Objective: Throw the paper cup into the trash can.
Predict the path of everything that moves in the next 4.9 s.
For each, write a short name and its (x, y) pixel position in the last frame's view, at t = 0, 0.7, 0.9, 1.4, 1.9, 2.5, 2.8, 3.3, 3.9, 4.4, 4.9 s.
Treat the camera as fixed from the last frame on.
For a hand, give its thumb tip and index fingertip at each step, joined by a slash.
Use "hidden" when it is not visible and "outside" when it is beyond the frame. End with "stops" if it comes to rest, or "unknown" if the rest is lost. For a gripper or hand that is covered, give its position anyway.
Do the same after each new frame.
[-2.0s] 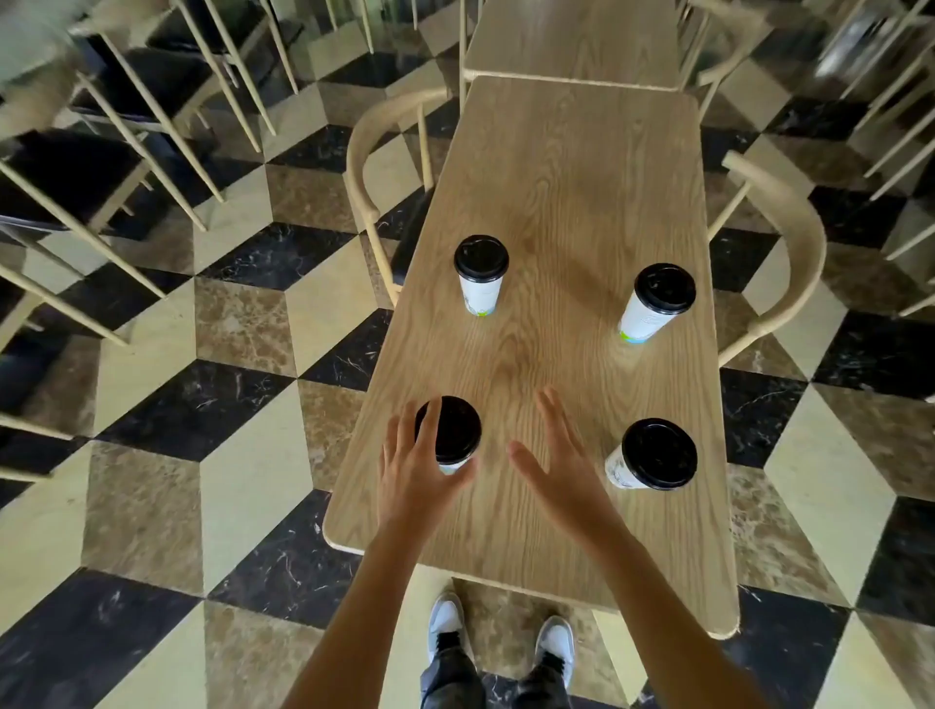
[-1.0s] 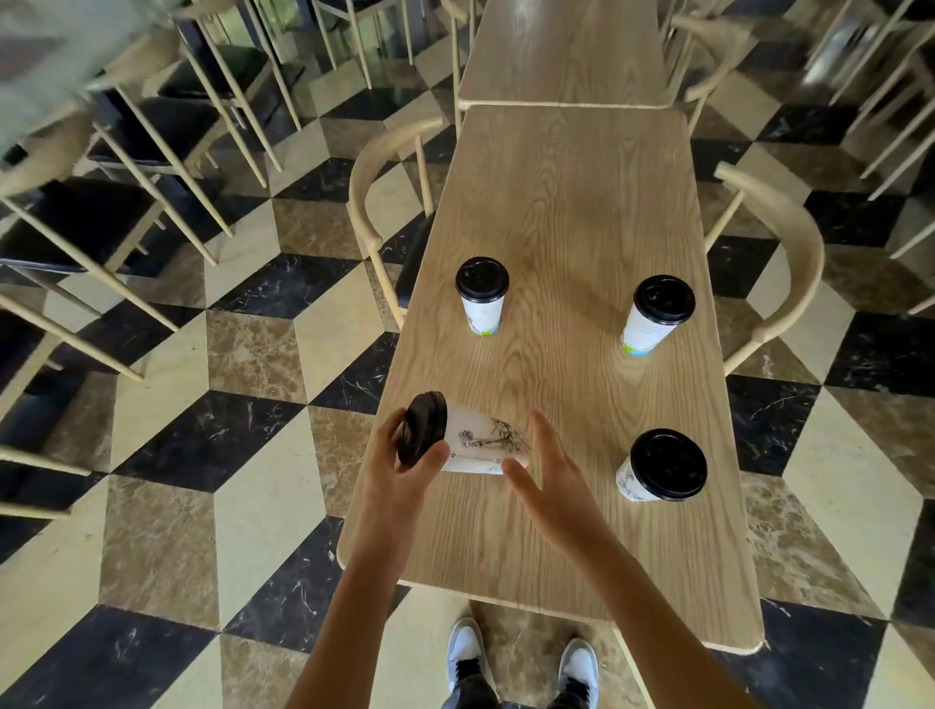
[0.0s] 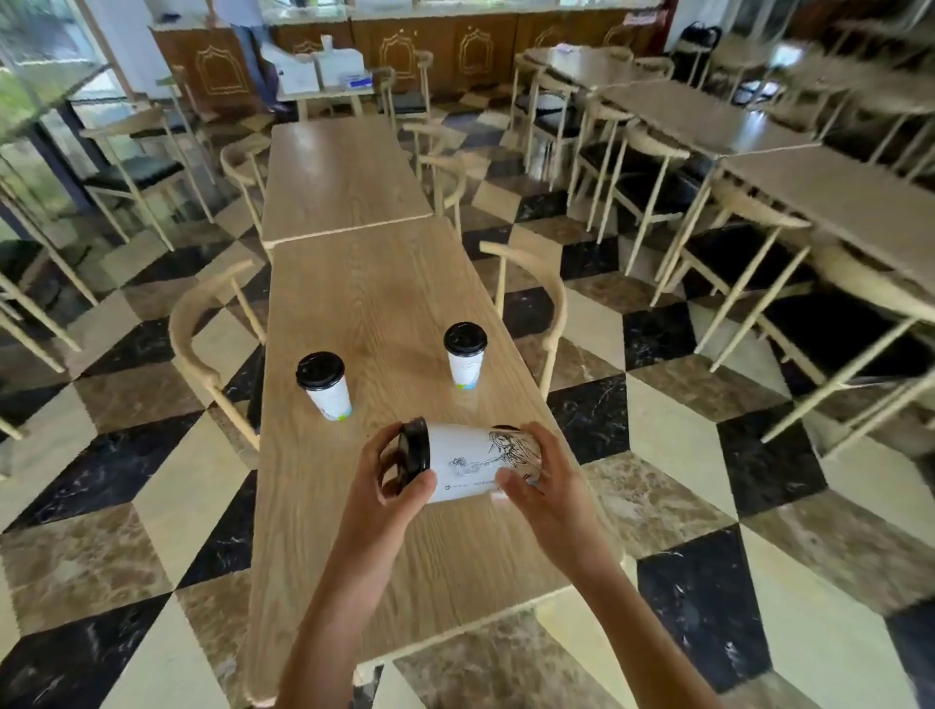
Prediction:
white paper cup with black lid: (465, 459) outside outside outside outside outside outside outside outside outside hidden
left hand: (437, 479)/(413, 426) outside outside outside outside outside outside outside outside outside unknown
right hand: (502, 471)/(523, 429) outside outside outside unknown

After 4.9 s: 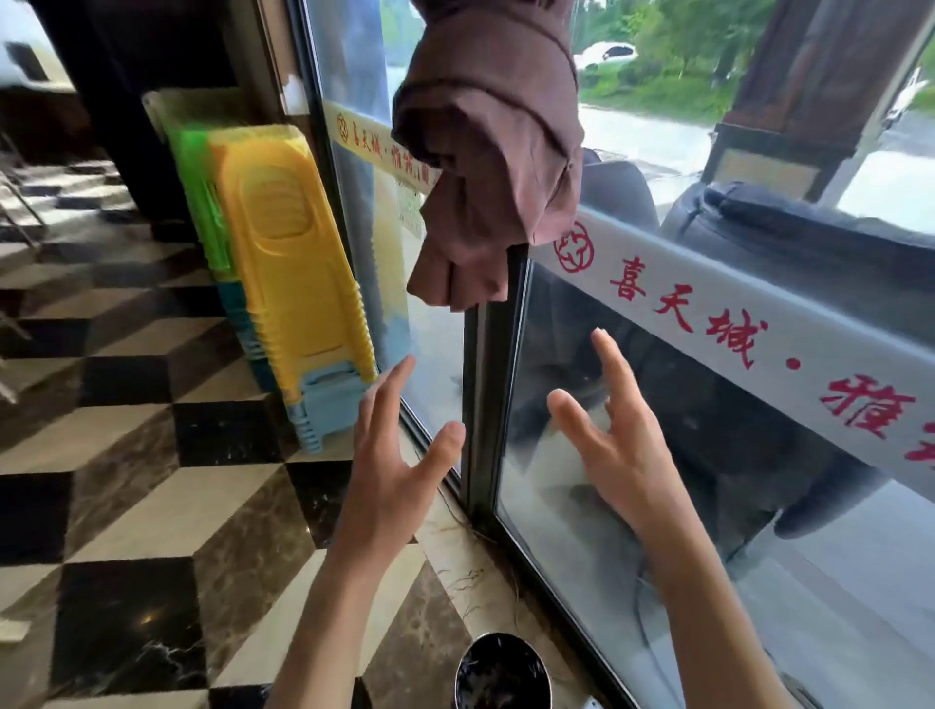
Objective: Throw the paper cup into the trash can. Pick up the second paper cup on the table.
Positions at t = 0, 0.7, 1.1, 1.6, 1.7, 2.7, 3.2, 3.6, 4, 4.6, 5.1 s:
left hand: (457, 423)/(418, 351) outside unknown
right hand: (555, 393)/(595, 324) (194, 464)/(243, 332) unknown

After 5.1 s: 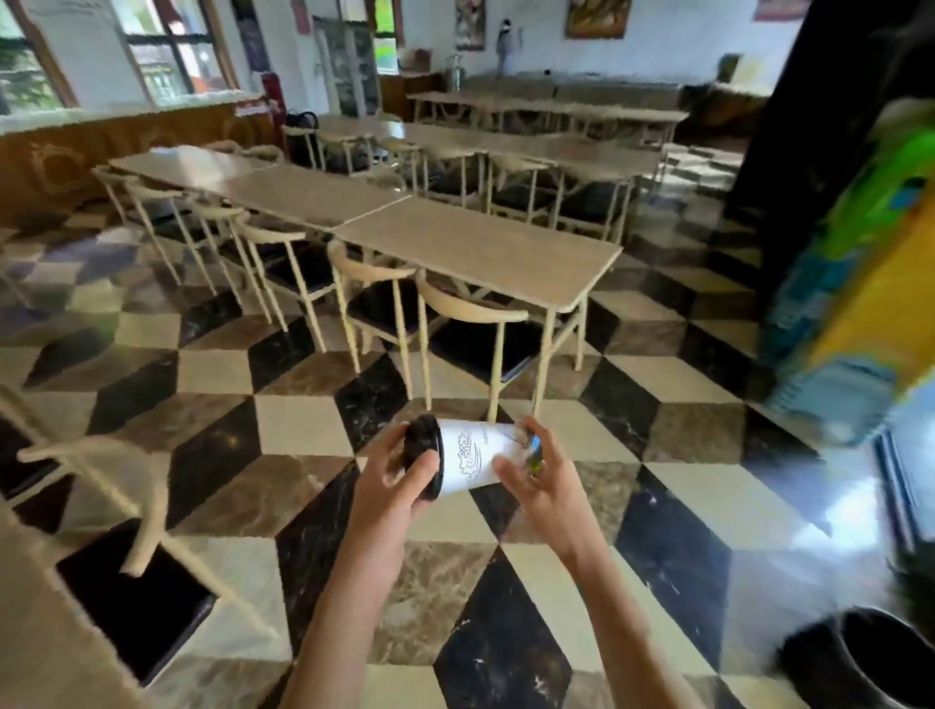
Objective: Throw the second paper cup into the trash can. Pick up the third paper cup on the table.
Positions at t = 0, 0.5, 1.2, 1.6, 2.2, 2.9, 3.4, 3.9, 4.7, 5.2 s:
white paper cup with black lid: (469, 455) outside outside outside outside (903, 640) (903, 640) (903, 640) hidden hidden
left hand: (438, 458)/(421, 424) (915, 471)/(886, 438) outside outside (934, 616)/(915, 611) (897, 618)/(875, 608) outside outside outside outside/(889, 223)
right hand: (496, 456)/(525, 415) outside outside outside outside (921, 650)/outside outside outside outside outside

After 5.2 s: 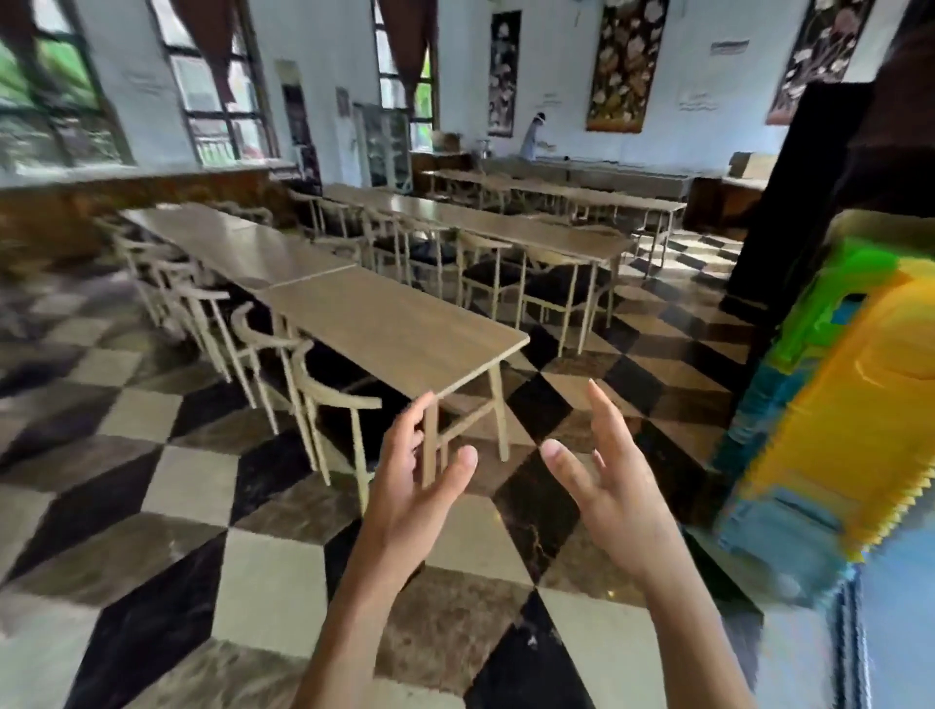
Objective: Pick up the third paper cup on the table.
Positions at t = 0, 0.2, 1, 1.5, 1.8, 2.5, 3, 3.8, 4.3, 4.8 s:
left hand: (468, 453)/(431, 388) (160, 495)/(134, 424) unknown
right hand: (543, 443)/(588, 372) (263, 464)/(332, 372) unknown

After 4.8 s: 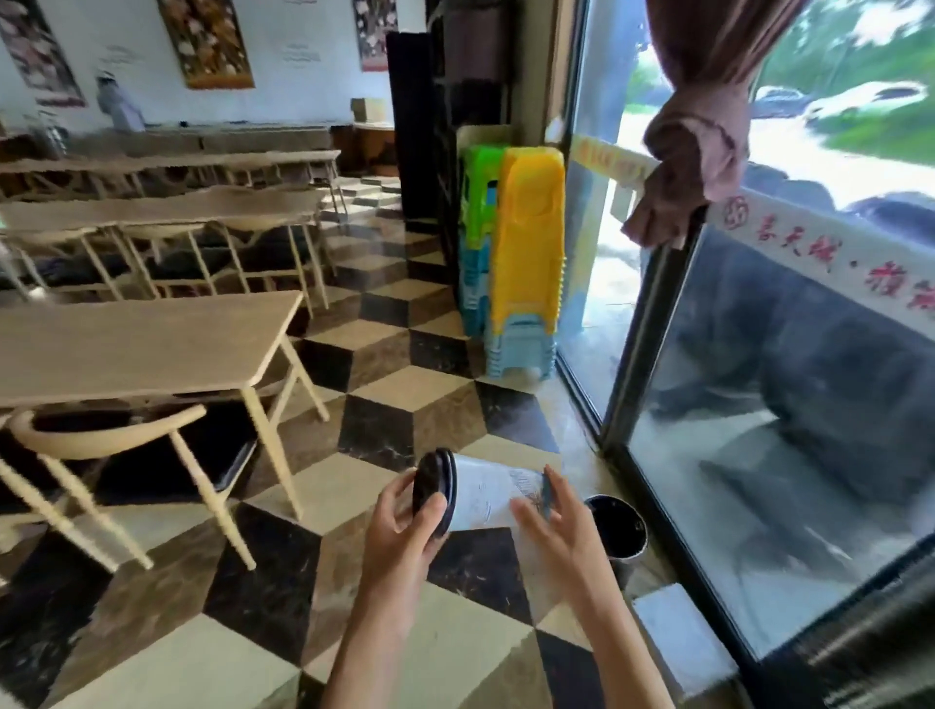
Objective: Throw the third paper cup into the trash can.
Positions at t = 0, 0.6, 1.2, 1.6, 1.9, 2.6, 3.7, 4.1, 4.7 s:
white paper cup with black lid: (478, 493) (627, 376) (644, 406) (608, 487) (594, 502) (610, 477) hidden hidden hidden
left hand: (450, 500)/(429, 473) (613, 360)/(598, 361) (639, 387)/(621, 395) (601, 474)/(592, 473) (596, 495)/(584, 484) (605, 459)/(596, 443) (564, 206)/(535, 188) (446, 257)/(402, 236) unknown
right hand: (513, 498)/(543, 465) (648, 385)/(672, 380) (658, 413)/(672, 416) (621, 487)/(631, 501) (606, 515)/(612, 519) (624, 467)/(626, 470) (602, 193)/(608, 178) (480, 231)/(466, 206) outside

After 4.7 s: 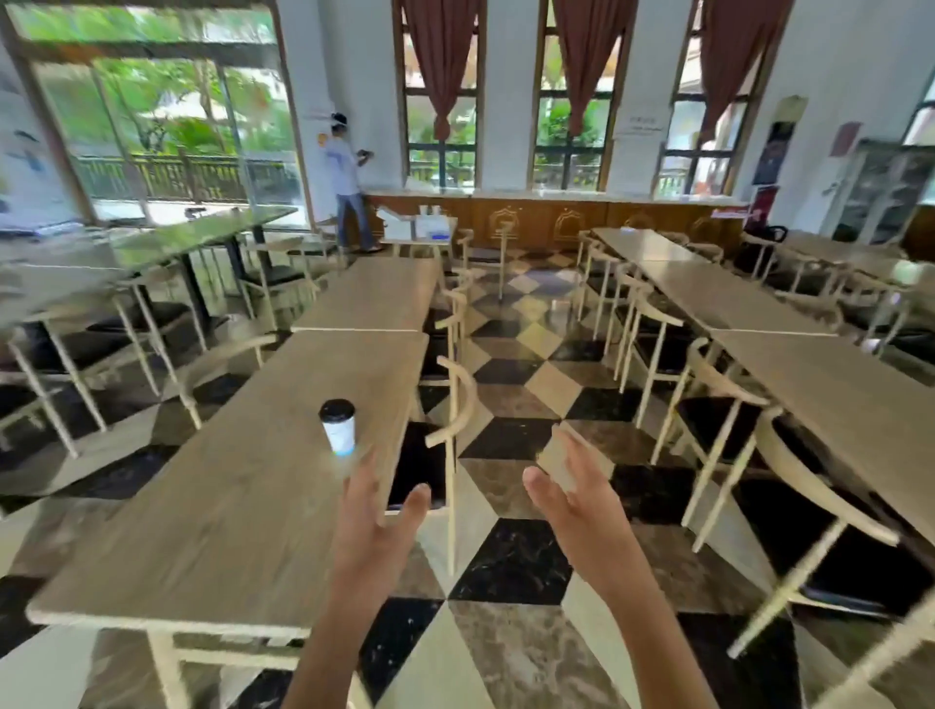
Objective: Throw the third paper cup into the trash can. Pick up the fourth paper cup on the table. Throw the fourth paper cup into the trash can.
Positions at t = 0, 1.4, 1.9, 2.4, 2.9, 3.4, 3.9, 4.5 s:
white paper cup with black lid: (339, 427) (339, 427) (344, 424) (327, 398) (384, 394) (563, 496) outside hidden
left hand: (422, 484)/(388, 439) (340, 403)/(324, 387) (349, 416)/(334, 398) (322, 378)/(312, 370) (359, 367)/(360, 365) (538, 465)/(540, 447) outside unknown
right hand: (528, 462)/(553, 417) (352, 389)/(370, 385) (354, 396)/(371, 394) (348, 389)/(364, 385) (393, 384)/(413, 380) (576, 493)/(619, 495) outside unknown

